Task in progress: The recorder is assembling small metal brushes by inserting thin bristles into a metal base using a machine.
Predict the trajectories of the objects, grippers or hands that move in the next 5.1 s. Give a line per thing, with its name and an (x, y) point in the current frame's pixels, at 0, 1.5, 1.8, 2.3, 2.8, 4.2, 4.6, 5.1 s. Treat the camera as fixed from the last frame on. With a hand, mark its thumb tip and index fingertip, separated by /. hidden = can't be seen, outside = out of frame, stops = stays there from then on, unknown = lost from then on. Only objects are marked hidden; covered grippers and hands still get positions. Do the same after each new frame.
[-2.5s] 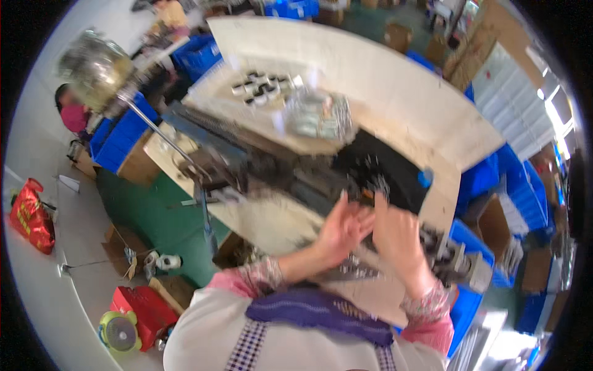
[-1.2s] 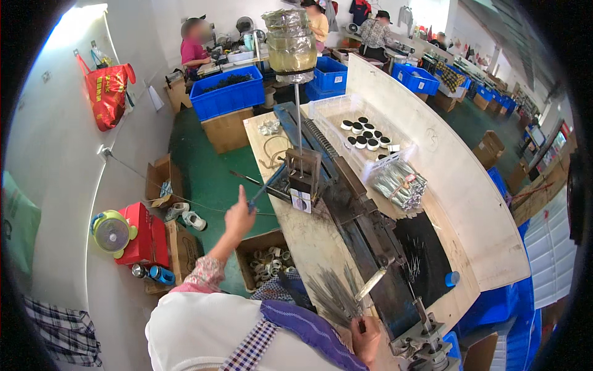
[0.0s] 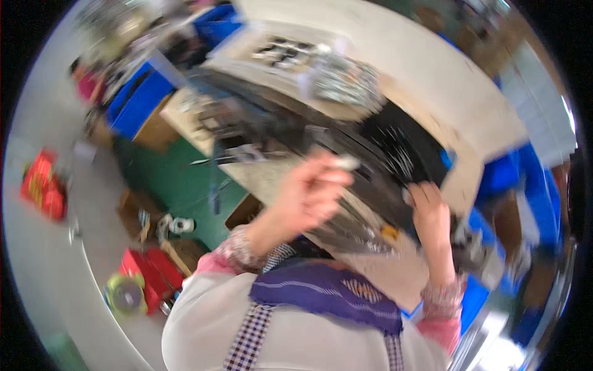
yellow grooved bristle holder: (390, 233) (390, 233) (389, 226) (387, 215) (392, 209) (399, 178) stops
silver tape-wrapped clamp handle: (343, 163) (363, 195) (364, 201) stops
blue machine lever: (215, 190) (215, 190) (215, 190) (237, 178) (238, 191) stops
small flat metal comb plate: (408, 196) (383, 168) hidden hidden hidden (416, 175) (411, 175) (403, 177)
left hand: (329, 169)/(335, 178) (365, 194)/(368, 193) (311, 186)/(315, 195) (261, 188)/(247, 176) (284, 160)/(291, 167) (393, 182)/(396, 195) (376, 158)/(407, 178) (365, 165)/(396, 176)
right hand: (416, 204)/(413, 196) (385, 172)/(387, 166) (391, 233)/(386, 214) (392, 213)/(397, 213) (396, 209)/(405, 209) (407, 181)/(403, 175) (418, 172)/(413, 163) (412, 183)/(410, 174)

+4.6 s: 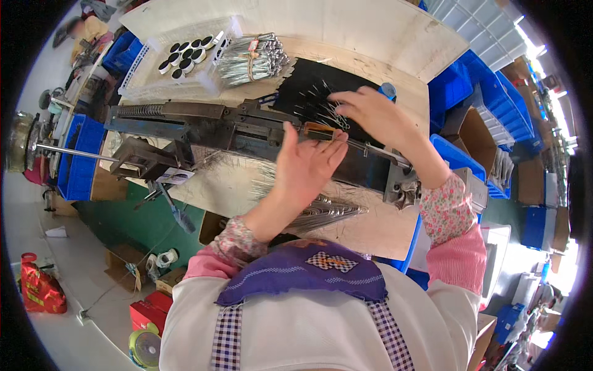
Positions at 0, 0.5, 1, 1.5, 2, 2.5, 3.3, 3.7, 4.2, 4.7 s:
yellow grooved bristle holder: (320, 130) (316, 133) (318, 131) (316, 137) (312, 130) (329, 149) (331, 171) stops
silver tape-wrapped clamp handle: (288, 174) (288, 174) (288, 174) (288, 174) (288, 174) (288, 174) (288, 174) (288, 174) (283, 145) (241, 153)
blue machine lever: (179, 214) (179, 214) (179, 214) (179, 214) (179, 214) (179, 214) (153, 215) (172, 220) stops
small flat metal comb plate: (337, 124) (328, 129) (325, 122) (315, 127) (320, 126) (372, 149) (453, 195) (405, 173) (349, 151) (337, 143)
looped metal brush wire: (352, 140) (352, 140) (352, 140) (352, 140) (352, 140) (352, 140) (352, 140) (352, 140) (333, 131) hidden
looped metal brush wire: hidden hidden hidden hidden hidden hidden (389, 185) (380, 175) (369, 164) (357, 152)
left hand: (289, 123)/(335, 128) (279, 135)/(319, 132) (281, 129)/(322, 128) (279, 128)/(322, 129) (274, 129)/(315, 128) (315, 143)/(324, 144) (164, 220)/(139, 219) (298, 213)/(309, 208) (256, 153)/(273, 162) (353, 165)/(350, 168)
right hand: (343, 117)/(336, 110) (341, 132)/(335, 123) (339, 125)/(333, 119) (330, 135)/(321, 129) (335, 140)/(336, 132) (343, 193)/(341, 186) (425, 182)/(428, 177) (352, 172)/(348, 165) (356, 153)/(348, 141) (356, 126)/(359, 118)

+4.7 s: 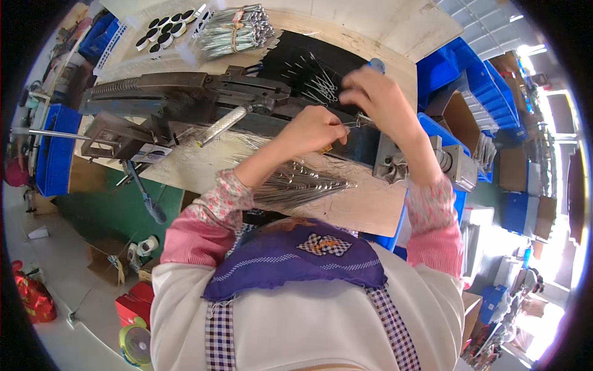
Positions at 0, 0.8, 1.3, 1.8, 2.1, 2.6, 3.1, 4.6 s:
yellow grooved bristle holder: (324, 149) (324, 149) (320, 138) (361, 187) (390, 163) (322, 105) (311, 101) (306, 101)
silver tape-wrapped clamp handle: (223, 125) (242, 121) (279, 145) stops
small flat metal comb plate: (329, 113) (309, 100) (346, 137) (379, 177) (366, 144) (339, 89) hidden (310, 92)
looped metal brush wire: (349, 124) (297, 97) (338, 112) stops
left hand: (344, 138)/(340, 140) (247, 110)/(270, 123) (178, 139)/(197, 146) (247, 129)/(257, 139) (331, 111)/(333, 129) (310, 103)/(319, 118) (271, 89)/(322, 97) (272, 96)/(309, 92)
right hand: (349, 97)/(352, 89) (304, 100)/(299, 96) (324, 139)/(329, 128) (358, 174)/(370, 175) (393, 147)/(398, 146) (329, 97)/(319, 91) (350, 84)/(341, 70) (324, 97)/(316, 90)

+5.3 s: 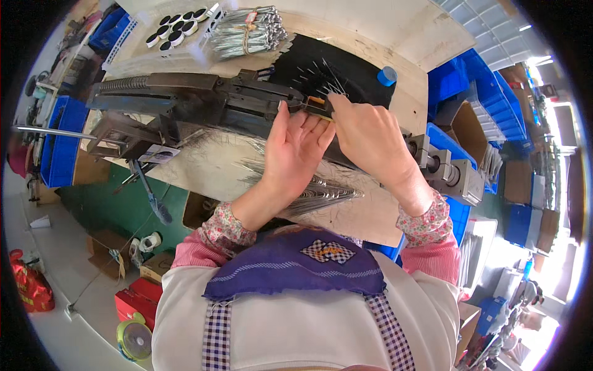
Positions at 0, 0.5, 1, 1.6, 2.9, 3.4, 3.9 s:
yellow grooved bristle holder: (318, 108) (324, 119) (337, 140) stops
silver tape-wrapped clamp handle: (290, 149) (290, 149) (290, 149) (290, 149) (290, 149) (290, 149) (248, 123)
small flat metal comb plate: hidden hidden hidden (407, 188) hidden (331, 112) (316, 102)
looped metal brush wire: hidden hidden hidden (365, 180) (366, 135) (320, 105) (308, 98)
left hand: (282, 102)/(320, 108) (304, 108)/(320, 111) (200, 178)/(160, 160) (301, 200)/(284, 141) (355, 141)/(351, 145) (293, 139)/(295, 130) (230, 99)/(272, 106)
right hand: (341, 119)/(346, 110) (346, 162)/(346, 153) (305, 189)/(308, 184) (382, 174)/(390, 168) (370, 120)/(375, 118) (330, 113)/(327, 105) (311, 108)/(311, 103)

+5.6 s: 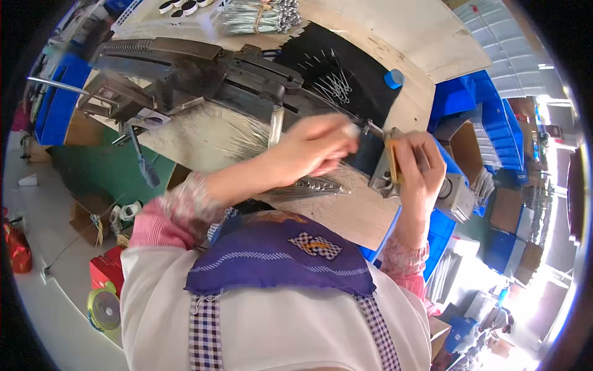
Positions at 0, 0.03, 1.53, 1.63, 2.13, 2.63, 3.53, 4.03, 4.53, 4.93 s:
yellow grooved bristle holder: (394, 160) (395, 156) (324, 98) (321, 98) (324, 96) (320, 98) (327, 112) (328, 125) stops
small flat metal comb plate: (420, 158) (423, 155) (334, 90) (326, 91) (332, 90) (319, 88) (343, 158) (350, 187) (346, 168) (343, 152)
looped metal brush wire: hidden hidden hidden hidden hidden hidden hidden (328, 187) (377, 178) (371, 163)
left hand: (353, 131)/(345, 152) (357, 129)/(350, 148) (279, 85)/(329, 97) (278, 85)/(327, 96) (285, 80)/(331, 93) (277, 84)/(323, 95) (315, 104)/(325, 108) (170, 156)/(138, 134) (179, 161)/(160, 141) (263, 153)/(270, 157)
right hand: (394, 142)/(399, 148) (397, 141)/(402, 147) (345, 97)/(341, 89) (339, 98)/(335, 90) (345, 104)/(338, 94) (336, 97)/(332, 87) (339, 170)/(339, 155) (344, 185)/(346, 173) (401, 183)/(402, 176) (385, 131)/(380, 114)

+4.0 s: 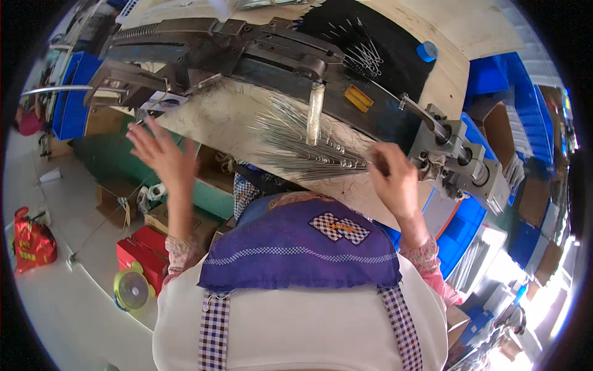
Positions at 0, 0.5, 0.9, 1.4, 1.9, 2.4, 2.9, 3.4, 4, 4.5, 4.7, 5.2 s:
silver tape-wrapped clamp handle: (314, 115) (314, 115) (314, 115) (243, 73) (236, 83) (236, 83) (252, 78) (284, 85) (302, 104) stops
small flat metal comb plate: (381, 165) (376, 145) (372, 127) (364, 102) (395, 91) (338, 63) (344, 63) (359, 67) (349, 113) (336, 162) hidden hidden
looped metal brush wire: (378, 85) (378, 85) (378, 85) (357, 80) hidden hidden hidden hidden hidden hidden hidden hidden
looped metal brush wire: (357, 165) (410, 157) (403, 140) (395, 119) (385, 99) (323, 56) (329, 56) (335, 61) (369, 80) stops
left hand: (187, 140)/(150, 122) (197, 144)/(175, 127) (284, 131)/(292, 135) (201, 85)/(204, 90) (376, 106)/(369, 105) (299, 108)/(309, 114) (241, 52)/(291, 74) (302, 77)/(326, 90) (260, 234)/(244, 223) (301, 143)/(313, 138) (298, 139)/(311, 130) (248, 117)/(255, 131)
right hand: (374, 163)/(375, 151) (435, 164)/(436, 157) (418, 106)/(412, 86) (389, 107)/(381, 92) (394, 94)/(401, 86) (336, 64)/(337, 54) (338, 66)/(335, 61) (348, 66)/(344, 58) (304, 278)/(295, 269) (305, 138)/(296, 124) (306, 139)/(297, 124) (337, 123)/(331, 111)

